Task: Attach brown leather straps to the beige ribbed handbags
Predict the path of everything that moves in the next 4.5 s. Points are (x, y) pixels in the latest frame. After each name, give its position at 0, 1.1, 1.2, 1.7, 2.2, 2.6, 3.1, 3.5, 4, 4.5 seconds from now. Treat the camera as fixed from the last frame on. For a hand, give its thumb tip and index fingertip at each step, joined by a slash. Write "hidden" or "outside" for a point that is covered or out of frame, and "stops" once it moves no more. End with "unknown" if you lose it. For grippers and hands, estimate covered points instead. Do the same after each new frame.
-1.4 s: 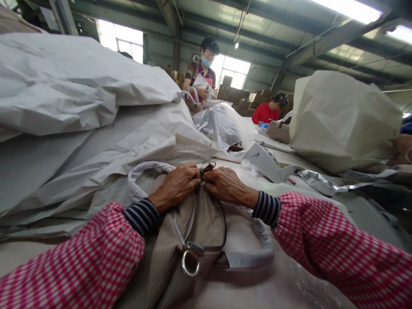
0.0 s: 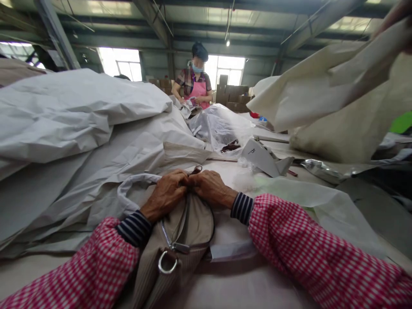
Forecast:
beige ribbed handbag: (174, 240) (178, 241) (170, 240) (168, 247) (170, 245) (169, 242) (170, 238) (172, 239) (174, 235) (171, 247)
left hand: (184, 188)/(191, 188) (179, 185)/(186, 189) (177, 184)/(185, 188) (183, 192)/(189, 192) (188, 190)/(190, 193) (189, 189)/(192, 192) (189, 185)/(188, 188) (192, 184)/(191, 189) (185, 171)/(183, 174) (191, 185)/(191, 189)
right hand: (195, 186)/(191, 186) (194, 193)/(190, 192) (194, 193)/(191, 192) (194, 193)/(192, 194) (195, 193)/(191, 194) (196, 192)/(192, 191) (209, 191)/(202, 189) (213, 187)/(214, 191) (204, 177)/(207, 183) (212, 180)/(215, 183)

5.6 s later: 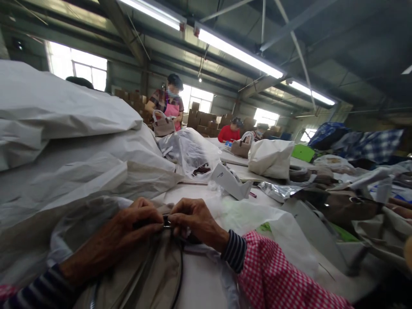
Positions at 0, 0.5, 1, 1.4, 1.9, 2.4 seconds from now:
beige ribbed handbag: (138, 275) (125, 304) (124, 306) (123, 305) (136, 281) (145, 276)
coiled brown leather strap: (188, 235) (185, 238) (182, 239) (182, 240) (194, 230) (204, 221)
left hand: (163, 223)/(160, 228) (163, 221)/(160, 225) (162, 220)/(162, 226) (163, 221)/(160, 227) (164, 221)/(160, 230) (162, 226)/(156, 237)
right hand: (168, 217)/(173, 217) (166, 223)/(167, 221) (165, 222)/(164, 222) (162, 222)/(163, 222) (164, 223)/(169, 223) (162, 232)/(167, 229)

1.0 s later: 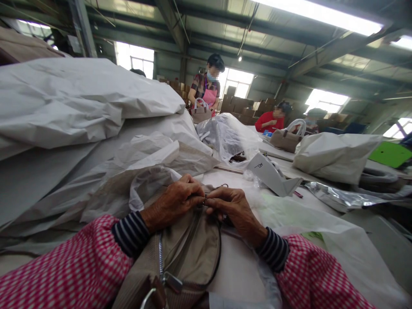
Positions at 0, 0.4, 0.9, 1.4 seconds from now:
beige ribbed handbag: (177, 255) (176, 254) (185, 240) (192, 239)
coiled brown leather strap: (222, 219) (222, 220) (234, 214) (244, 208)
left hand: (204, 198)/(203, 202) (205, 198)/(201, 203) (206, 199)/(202, 205) (204, 202)/(198, 210)

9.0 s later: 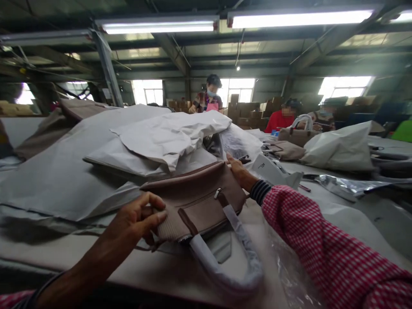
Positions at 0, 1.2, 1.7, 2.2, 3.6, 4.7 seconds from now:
beige ribbed handbag: (196, 204) (200, 245) (195, 245) (188, 245) (185, 242) (184, 256)
left hand: (169, 215)/(162, 212) (209, 173)/(205, 175) (230, 192)/(226, 195) (219, 199)/(207, 198) (151, 220)/(148, 200) (207, 214)/(213, 217)

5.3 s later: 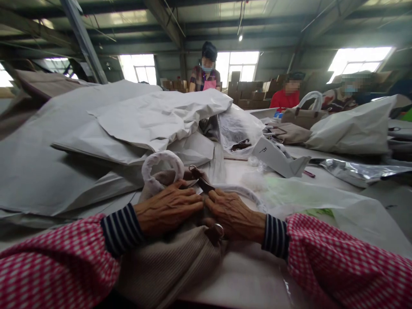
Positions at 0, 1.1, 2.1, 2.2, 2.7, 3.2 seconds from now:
beige ribbed handbag: (173, 253) (186, 221) (190, 211) (189, 212) (191, 217) hidden
small green tag: hidden hidden hidden hidden (299, 206) (311, 208)
left hand: (190, 211)/(202, 209) (192, 188)/(195, 185) (194, 196)/(197, 202) (195, 196)/(197, 201) (197, 197)/(198, 202) unknown
right hand: (202, 222)/(208, 211) (200, 184)/(200, 184) (250, 198)/(248, 200) (294, 200)/(296, 207) (317, 212)/(310, 212) (316, 202)/(329, 217)

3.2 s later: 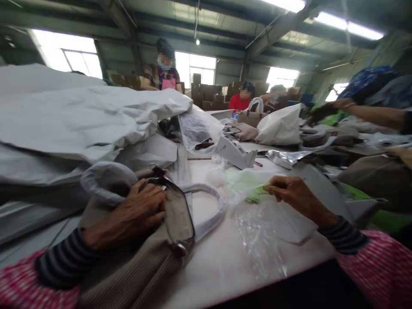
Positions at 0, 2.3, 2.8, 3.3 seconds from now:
beige ribbed handbag: hidden (141, 240) (148, 234) (141, 250)
right hand: (261, 187)/(270, 196) (148, 200)/(151, 200) (157, 197)/(154, 195) (166, 195)/(168, 198)

